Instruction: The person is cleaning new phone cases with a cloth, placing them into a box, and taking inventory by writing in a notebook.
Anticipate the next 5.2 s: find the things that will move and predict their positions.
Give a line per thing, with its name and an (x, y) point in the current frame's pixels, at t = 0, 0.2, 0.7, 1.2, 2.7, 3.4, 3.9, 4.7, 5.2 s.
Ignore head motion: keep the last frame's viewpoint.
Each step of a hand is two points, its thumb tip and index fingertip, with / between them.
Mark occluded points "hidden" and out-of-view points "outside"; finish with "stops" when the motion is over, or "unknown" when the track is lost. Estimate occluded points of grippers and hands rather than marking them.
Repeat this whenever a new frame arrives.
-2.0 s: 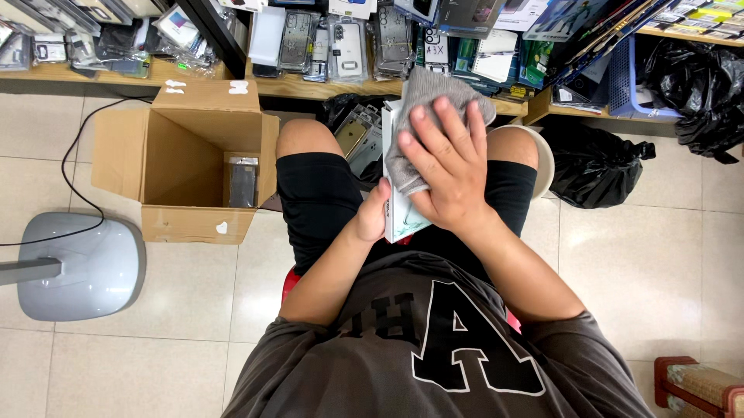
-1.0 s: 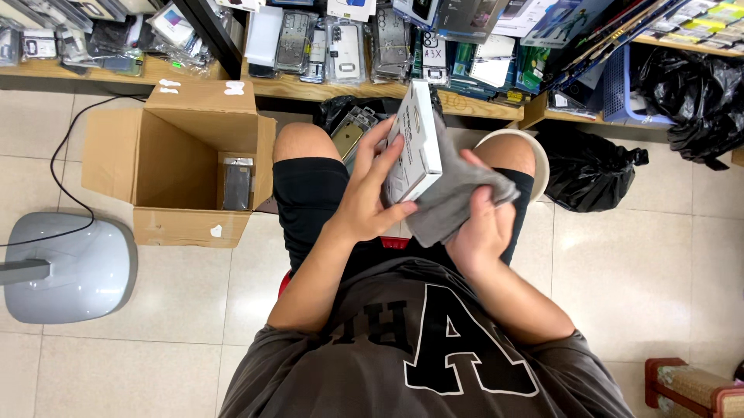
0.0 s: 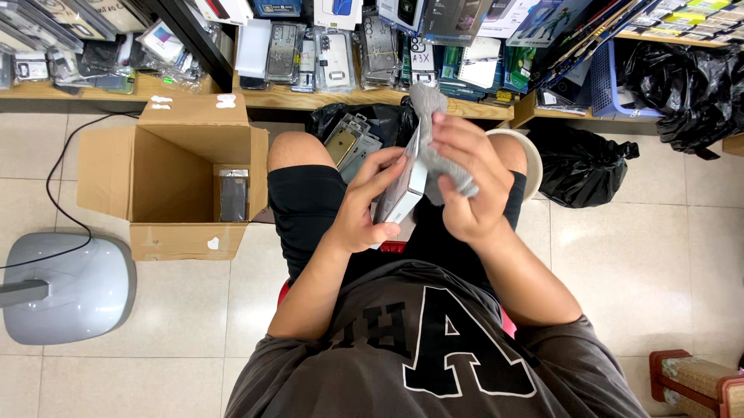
white phone case package: (405, 180) (397, 194) (392, 168) (381, 163) (354, 162) (365, 150) (328, 147) (287, 157) (294, 177)
gray cleaning cloth: (436, 145) (428, 163) (441, 134) (429, 162) (435, 172) (391, 142) (364, 208) (376, 195) (384, 198)
left hand: (402, 233)/(403, 161) (402, 227)/(403, 158) (364, 188)/(387, 155) (347, 168)/(368, 137) (354, 164)/(337, 111) (381, 172)/(347, 133) (354, 156)/(296, 114) (287, 174)/(253, 142) (343, 205)/(246, 163)
right hand: (444, 172)/(431, 147) (429, 197)/(421, 168) (462, 134)/(444, 129) (425, 169)/(423, 141) (449, 166)/(443, 160) (386, 175)/(388, 141) (373, 216)/(360, 193) (384, 219)/(385, 185) (408, 190)/(393, 178)

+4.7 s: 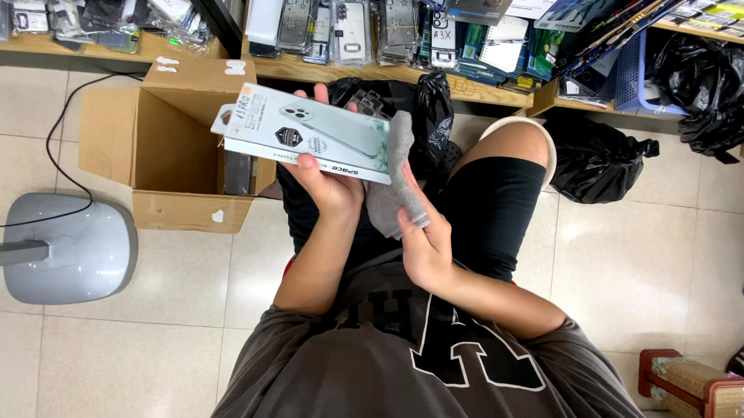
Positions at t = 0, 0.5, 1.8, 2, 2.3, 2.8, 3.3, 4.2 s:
white phone case package: (305, 134) (312, 155) (347, 132) (359, 129) (398, 153) (395, 180) (400, 138) (398, 129)
gray cleaning cloth: (395, 180) (402, 183) (417, 180) (414, 187) (463, 142) (411, 120) (403, 177) (404, 168)
left hand: (305, 152)/(269, 115) (361, 188)/(262, 136) (314, 132)/(351, 102) (326, 133)/(357, 91) (369, 167)/(382, 113) (357, 148)/(394, 102) (355, 149)/(399, 130) (350, 140)/(401, 119)
right hand: (402, 205)/(406, 170) (428, 177)/(413, 163) (389, 210)/(390, 204) (426, 197)/(422, 178) (460, 191)/(462, 149) (373, 200)/(374, 137) (376, 241)/(369, 189) (377, 228)/(370, 185)

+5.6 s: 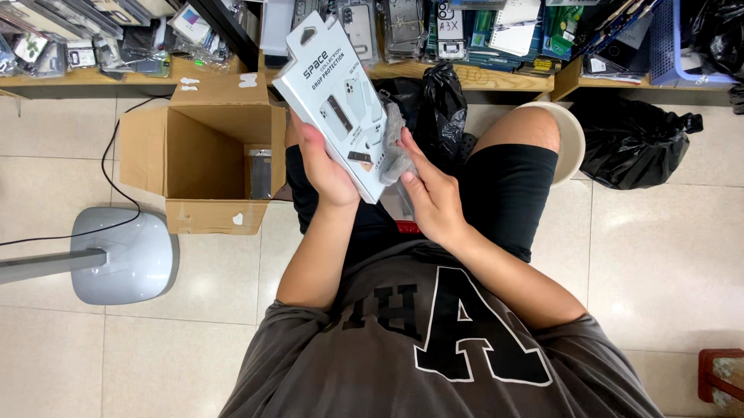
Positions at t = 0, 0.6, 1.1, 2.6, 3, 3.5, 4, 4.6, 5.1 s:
white phone case package: (339, 114) (401, 178) (386, 116) (353, 112) (367, 113) (376, 137) (365, 124) (397, 148) (397, 153)
gray cleaning cloth: (395, 151) (398, 117) (399, 154) (389, 190) (416, 186) (442, 158) (388, 186) (460, 179) (456, 190)
left hand: (303, 120)/(289, 72) (365, 150)/(362, 109) (356, 144)/(365, 105) (301, 103)/(346, 65) (402, 122)/(295, 79) (347, 152)/(378, 95) (320, 125)/(376, 95) (427, 183)/(390, 115) (415, 175)/(414, 142)
right hand: (408, 173)/(401, 145) (390, 162)/(379, 109) (386, 197)/(375, 158) (383, 230)/(370, 217) (428, 181)/(436, 157) (460, 154)/(460, 135) (382, 229)/(367, 216) (419, 183)/(428, 140) (429, 184)/(426, 159)

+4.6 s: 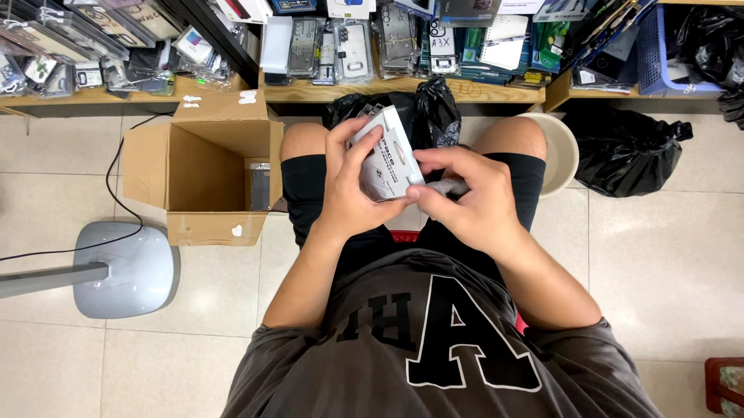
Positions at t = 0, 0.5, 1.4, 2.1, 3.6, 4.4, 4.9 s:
white phone case package: (386, 159) (387, 164) (386, 167) (389, 163) (394, 192) (381, 197) (385, 189)
gray cleaning cloth: (446, 188) (444, 198) (436, 194) (442, 199) (416, 228) (415, 185) (400, 199)
left hand: (417, 193)/(378, 128) (406, 185)/(401, 153) (411, 186)/(405, 171) (403, 178)/(388, 153) (394, 239)/(389, 174) (404, 213)/(396, 167) (402, 220)/(394, 170)
right hand: (408, 192)/(415, 151) (418, 193)/(415, 169) (414, 178)/(415, 170) (414, 191)/(411, 163) (408, 163)/(414, 198) (384, 207)/(402, 200) (384, 214)/(388, 206)

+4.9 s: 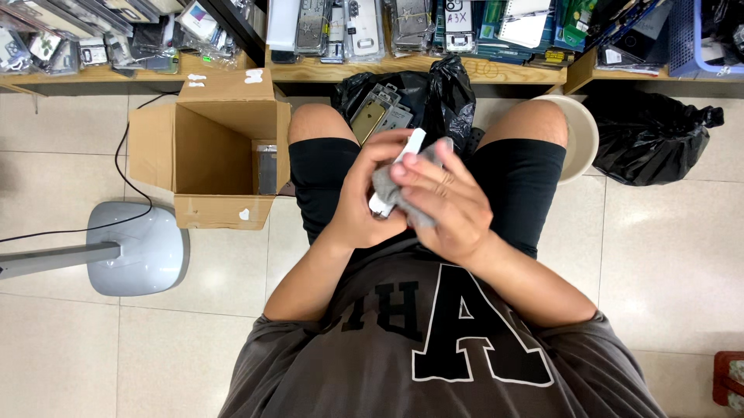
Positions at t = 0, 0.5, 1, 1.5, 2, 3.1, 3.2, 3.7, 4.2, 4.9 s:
white phone case package: (396, 174) (396, 173) (396, 168) (393, 167) (396, 179) (403, 194) (402, 199) (401, 207) (395, 207) (383, 185)
gray cleaning cloth: (413, 186) (406, 190) (426, 159) (424, 160) (438, 141) (442, 172) (452, 169) (455, 177) (432, 210) (433, 206)
left hand: (414, 208)/(406, 154) (416, 206)/(408, 154) (422, 213)/(411, 153) (423, 212)/(411, 150) (415, 214)/(404, 156) (428, 235)/(406, 169) (426, 243)/(404, 176) (423, 264)/(409, 188) (416, 279)/(418, 179) (396, 241)/(402, 144)
right hand: (395, 201)/(400, 193) (405, 189)/(399, 186) (403, 204)/(388, 211) (403, 211)/(393, 216) (444, 125)/(433, 127) (416, 190)/(416, 194) (417, 201)/(417, 203) (412, 214)/(409, 212) (405, 210)/(394, 198) (395, 181)/(390, 176)

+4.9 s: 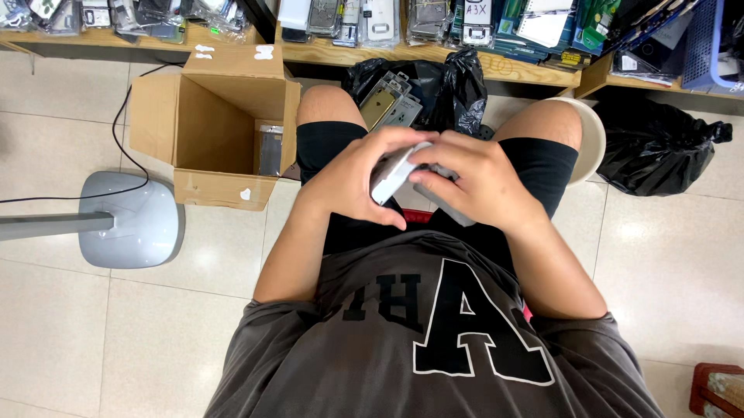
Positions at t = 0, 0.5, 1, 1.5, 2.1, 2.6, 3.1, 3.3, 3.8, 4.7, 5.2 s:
white phone case package: (398, 174) (383, 175) (382, 186) (385, 186) (382, 188) (382, 182) (393, 170) (394, 176) (371, 194) (383, 184) (369, 171)
gray cleaning cloth: (448, 200) (432, 207) (435, 211) (419, 210) (407, 215) (421, 216) (425, 184) (424, 184) (449, 160) (465, 128) (384, 135)
left hand: (407, 232)/(421, 134) (383, 184)/(376, 175) (385, 198)/(365, 192) (387, 189)/(364, 198) (383, 193)/(358, 200) (385, 173)/(370, 179) (381, 168)/(395, 132) (366, 163)/(392, 138) (324, 173)/(386, 111) (325, 140)/(351, 87) (333, 114)/(351, 67)
right hand: (411, 171)/(406, 165) (412, 170)/(409, 163) (406, 180)/(409, 175) (404, 185)/(409, 171) (403, 187)/(407, 175) (407, 170)/(411, 159) (419, 110)/(418, 105) (435, 112)/(431, 115) (482, 105)/(466, 104) (511, 127)/(501, 93) (357, 240)/(344, 167)

